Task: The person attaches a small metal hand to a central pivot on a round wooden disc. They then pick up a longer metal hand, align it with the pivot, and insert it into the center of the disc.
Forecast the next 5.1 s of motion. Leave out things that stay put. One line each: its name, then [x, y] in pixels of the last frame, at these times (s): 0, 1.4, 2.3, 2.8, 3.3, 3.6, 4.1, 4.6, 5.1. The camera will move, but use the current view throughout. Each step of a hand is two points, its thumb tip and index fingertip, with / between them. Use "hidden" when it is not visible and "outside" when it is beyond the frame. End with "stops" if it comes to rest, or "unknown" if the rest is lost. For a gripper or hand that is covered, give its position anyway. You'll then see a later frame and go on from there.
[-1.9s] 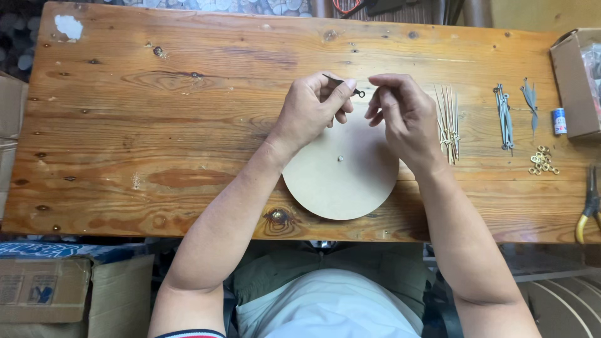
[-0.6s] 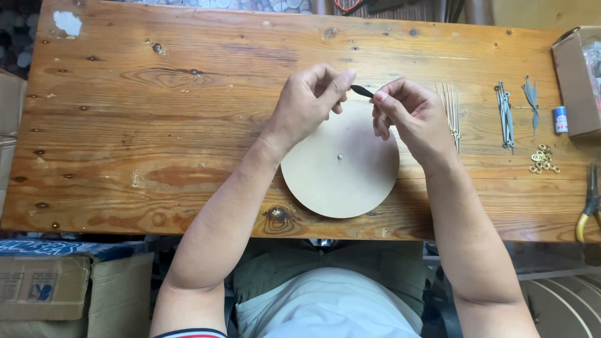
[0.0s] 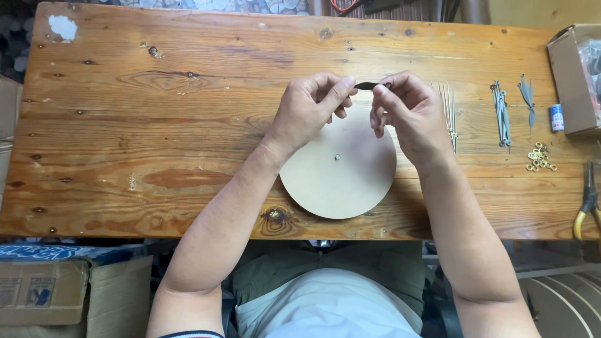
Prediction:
small black leaf-shaped clock hand: [367, 85] [358, 89] [373, 98] [371, 99] [371, 100] [374, 102] [376, 103] stops
left hand: [350, 81]/[354, 96] [344, 81]/[345, 85] [347, 84]/[344, 77] [350, 88]/[354, 93] [347, 84]/[352, 94] [350, 89]/[354, 96] [350, 90]/[357, 97] [355, 88]/[361, 94] [353, 90]/[361, 91]
right hand: [379, 88]/[378, 89] [364, 94]/[377, 70] [360, 97]/[363, 88] [359, 98]/[361, 89] [360, 99]/[361, 92] [363, 98]/[363, 94] stops

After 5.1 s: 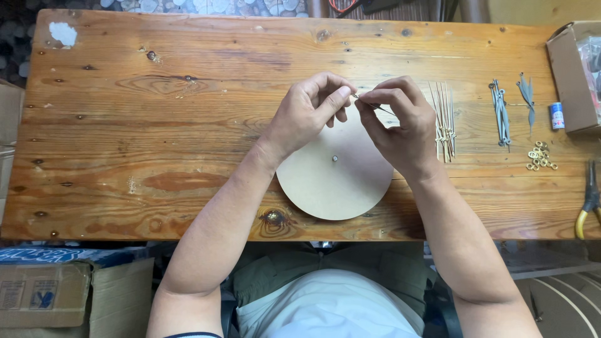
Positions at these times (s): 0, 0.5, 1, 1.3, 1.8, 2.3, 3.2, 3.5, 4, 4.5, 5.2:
small black leaf-shaped clock hand: [374, 105] [371, 106] [367, 115] [359, 157] [351, 158] [349, 158] [344, 159] [343, 158] [345, 159] stops
left hand: [348, 90]/[356, 91] [353, 105]/[355, 100] [347, 106]/[342, 109] [320, 94]/[307, 96] [323, 98]/[307, 96] [325, 100]/[310, 99] [328, 110]/[313, 102] [329, 110]/[314, 100] stops
right hand: [361, 99]/[362, 97] [354, 104]/[358, 98] [354, 113]/[355, 110] [345, 162]/[344, 154] [339, 165]/[338, 157] [338, 164]/[335, 157] [334, 160]/[331, 160] stops

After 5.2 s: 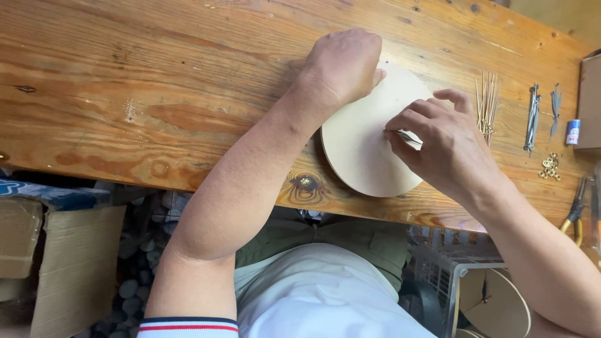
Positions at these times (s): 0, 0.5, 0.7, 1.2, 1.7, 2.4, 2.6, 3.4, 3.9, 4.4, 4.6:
left hand: [380, 74]/[368, 60] [381, 74]/[368, 61] [381, 73]/[368, 63] [381, 74]/[368, 61] [380, 73]/[365, 68] [378, 75]/[364, 65] [378, 75]/[364, 65] [378, 75]/[365, 63] [379, 75]/[365, 64] [377, 72]/[367, 51] [365, 96]/[377, 97]

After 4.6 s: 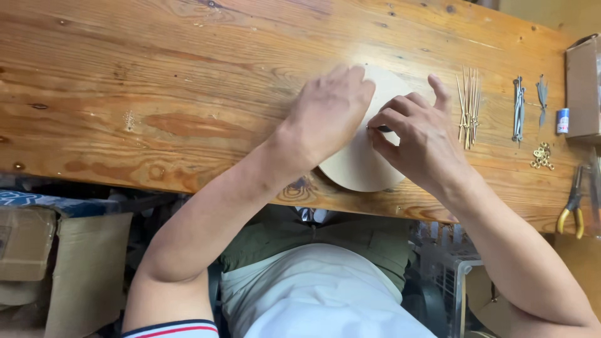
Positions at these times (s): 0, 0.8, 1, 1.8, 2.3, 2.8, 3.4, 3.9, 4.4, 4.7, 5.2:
left hand: [346, 99]/[357, 99] [357, 137]/[359, 134] [359, 135]/[361, 132] [352, 139]/[356, 138] [353, 140]/[356, 138] [353, 136]/[357, 137] [354, 134]/[355, 139] [355, 133]/[355, 139] [352, 133]/[353, 141] [354, 134]/[350, 145] [353, 135]/[348, 149]
right hand: [372, 130]/[372, 131] [373, 134]/[376, 129] [374, 136]/[375, 129] [380, 128]/[385, 127] [375, 129]/[382, 128] [372, 125]/[381, 126] [371, 125]/[381, 124] [380, 123]/[382, 128] stops

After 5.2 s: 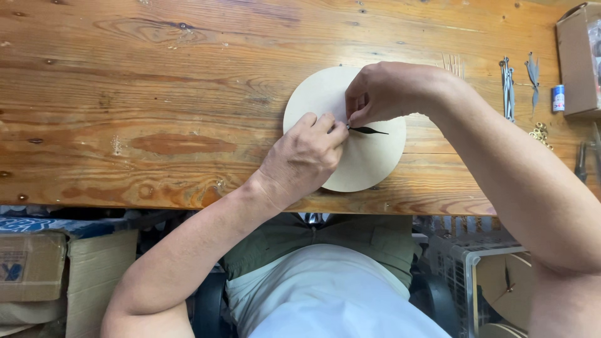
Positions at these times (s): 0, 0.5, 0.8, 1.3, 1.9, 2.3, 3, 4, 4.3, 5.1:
left hand: [328, 136]/[325, 150] [328, 137]/[332, 145] [328, 137]/[331, 145] [331, 140]/[330, 150] [326, 139]/[328, 154] [323, 137]/[326, 156] [324, 136]/[330, 147] [324, 135]/[326, 153] [331, 137]/[334, 139] [333, 137]/[336, 128]

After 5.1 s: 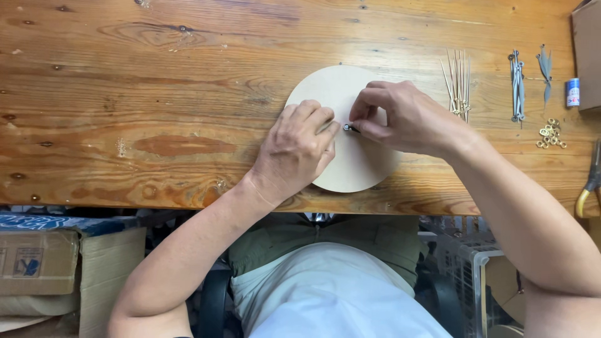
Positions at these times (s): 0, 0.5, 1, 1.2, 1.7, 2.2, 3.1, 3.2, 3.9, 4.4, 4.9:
small black leaf-shaped clock hand: [362, 131] [365, 131] [361, 125] [362, 119] [357, 108] stops
left hand: [332, 137]/[334, 127] [333, 136]/[332, 137] [335, 137]/[331, 139] [337, 142]/[332, 142] [339, 120]/[319, 62] [344, 126]/[321, 68] [347, 127]/[315, 61] stops
right hand: [361, 127]/[361, 123] [360, 137]/[358, 132] [357, 128]/[358, 123] [365, 121]/[373, 111] [359, 122]/[366, 133] [351, 124]/[362, 133] [350, 126]/[364, 130] [349, 126]/[365, 131] [349, 127]/[360, 134] stops

